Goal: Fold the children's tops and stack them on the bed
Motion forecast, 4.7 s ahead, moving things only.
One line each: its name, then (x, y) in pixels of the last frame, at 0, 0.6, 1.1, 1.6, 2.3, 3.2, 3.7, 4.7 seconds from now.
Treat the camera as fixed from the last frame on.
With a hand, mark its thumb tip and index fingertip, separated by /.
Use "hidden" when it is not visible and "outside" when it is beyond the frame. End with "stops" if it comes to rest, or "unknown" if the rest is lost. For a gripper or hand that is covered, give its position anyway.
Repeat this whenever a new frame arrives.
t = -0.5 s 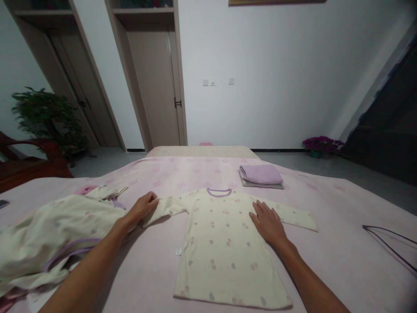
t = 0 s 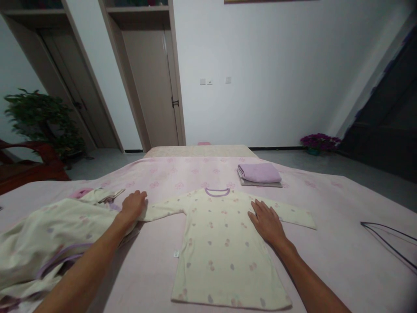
cream patterned long-sleeve child's top with purple collar: (222, 238) (223, 238) (221, 239) (221, 239) (216, 230) (221, 238) stops
left hand: (149, 201)/(151, 198) (162, 217)/(167, 217) (164, 211)/(164, 205) unknown
right hand: (251, 213)/(253, 204) (251, 213)/(253, 204) (252, 214)/(253, 204) (252, 214)/(253, 204) (221, 256)/(212, 246) (229, 270)/(218, 251) outside/(243, 279) (244, 301)/(246, 312)

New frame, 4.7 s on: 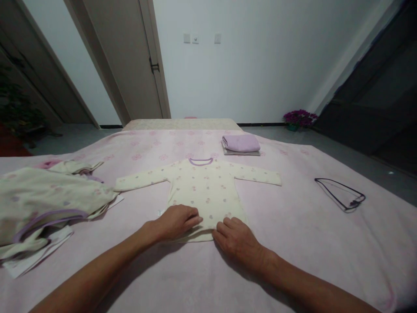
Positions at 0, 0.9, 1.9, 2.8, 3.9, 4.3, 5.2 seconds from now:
cream patterned long-sleeve child's top with purple collar: (204, 194) (209, 192) (210, 193) (205, 191) (192, 191) stops
left hand: (200, 217)/(194, 224) (200, 163)/(201, 163) (201, 165)/(201, 163) (208, 232)/(216, 210) (205, 227)/(210, 211) (170, 185)/(173, 180) (166, 185)/(171, 181)
right hand: (218, 235)/(219, 242) (217, 235)/(217, 242) (216, 244)/(220, 250) (239, 236)/(232, 239) (202, 178)/(205, 168) (204, 179)/(204, 171) (175, 206)/(169, 195)

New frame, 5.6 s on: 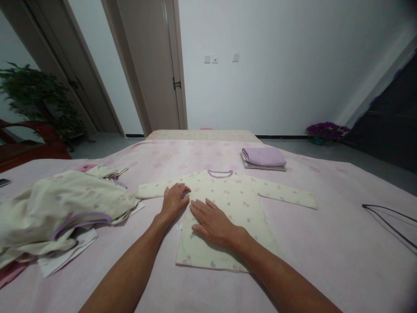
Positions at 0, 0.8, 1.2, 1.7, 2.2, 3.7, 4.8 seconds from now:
left hand: (185, 197)/(189, 193) (186, 197)/(189, 193) (190, 196)/(192, 192) (142, 187)/(142, 182) (183, 184)/(184, 176) (187, 201)/(184, 206) (200, 218)/(197, 200)
right hand: (192, 231)/(188, 210) (186, 254)/(178, 232) (225, 190)/(228, 181) unknown

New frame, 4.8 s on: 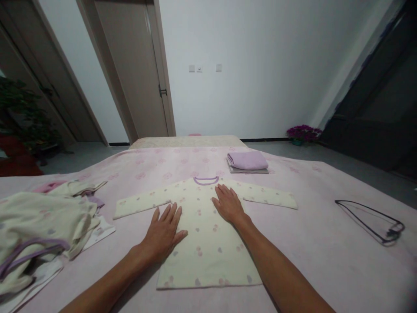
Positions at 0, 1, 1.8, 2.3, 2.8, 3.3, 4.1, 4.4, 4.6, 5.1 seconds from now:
left hand: (184, 231)/(181, 211) (198, 203)/(193, 191) (198, 203)/(193, 191) (198, 203)/(193, 191) (191, 205)/(188, 192) (143, 204)/(144, 195) (127, 198)/(124, 198) (160, 188)/(158, 183) (188, 199)/(188, 192) (165, 252)/(159, 257)
right hand: (214, 199)/(216, 188) (217, 186)/(220, 179) (249, 187)/(251, 180) (249, 188)/(250, 181) (213, 206)/(215, 193) unknown

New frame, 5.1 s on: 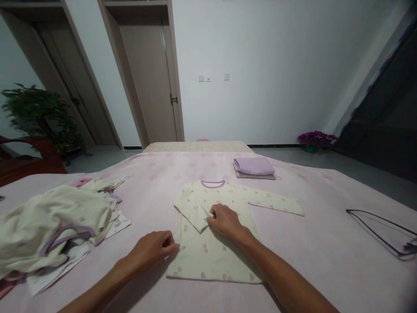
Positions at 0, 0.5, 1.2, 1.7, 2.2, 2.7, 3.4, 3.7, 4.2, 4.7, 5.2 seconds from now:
cream patterned long-sleeve child's top with purple collar: (214, 229) (214, 227) (222, 226) (222, 212) (221, 217) (222, 220) (220, 219) (221, 221) (221, 220) (226, 224) (226, 224)
left hand: (175, 245)/(169, 250) (182, 242)/(181, 243) (194, 201)/(195, 200) (203, 184)/(199, 194) (198, 191)/(197, 192) (197, 190)/(197, 192) (195, 187)/(196, 184) (195, 185)/(196, 180) (208, 194)/(201, 185) (212, 219)/(209, 203) (214, 251)/(216, 226)
right hand: (212, 218)/(213, 217) (216, 179)/(217, 179) (234, 170)/(232, 169) (204, 232)/(200, 235) (205, 242)/(201, 242) (204, 254)/(199, 252) (208, 251)/(201, 248) (206, 256)/(199, 254) (206, 252)/(199, 247) (208, 277)/(206, 277) (272, 197)/(271, 187)

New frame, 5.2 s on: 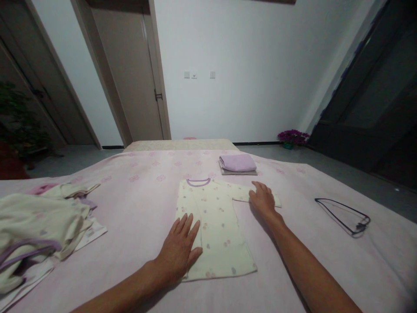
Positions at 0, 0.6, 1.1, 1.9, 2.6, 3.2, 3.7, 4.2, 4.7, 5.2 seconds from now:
cream patterned long-sleeve child's top with purple collar: (210, 222) (209, 224) (209, 224) (209, 225) (209, 224) (203, 226) (199, 227) (203, 229) (201, 214) (201, 215)
left hand: (198, 249)/(201, 224) (198, 206)/(201, 207) (202, 206)/(203, 208) (150, 195)/(150, 192) (203, 195)/(203, 195) (192, 182)/(192, 182) (192, 185)/(194, 181) (207, 206)/(218, 199) (224, 236)/(228, 236) (222, 241)/(221, 242)
right hand: (253, 192)/(253, 183) (271, 194)/(274, 192) (272, 194)/(273, 192) (268, 190)/(270, 187) (230, 214)/(228, 201) (226, 231)/(221, 211) (217, 216)/(213, 210) (209, 195)/(207, 192) (213, 187)/(210, 184) (213, 186)/(213, 184)

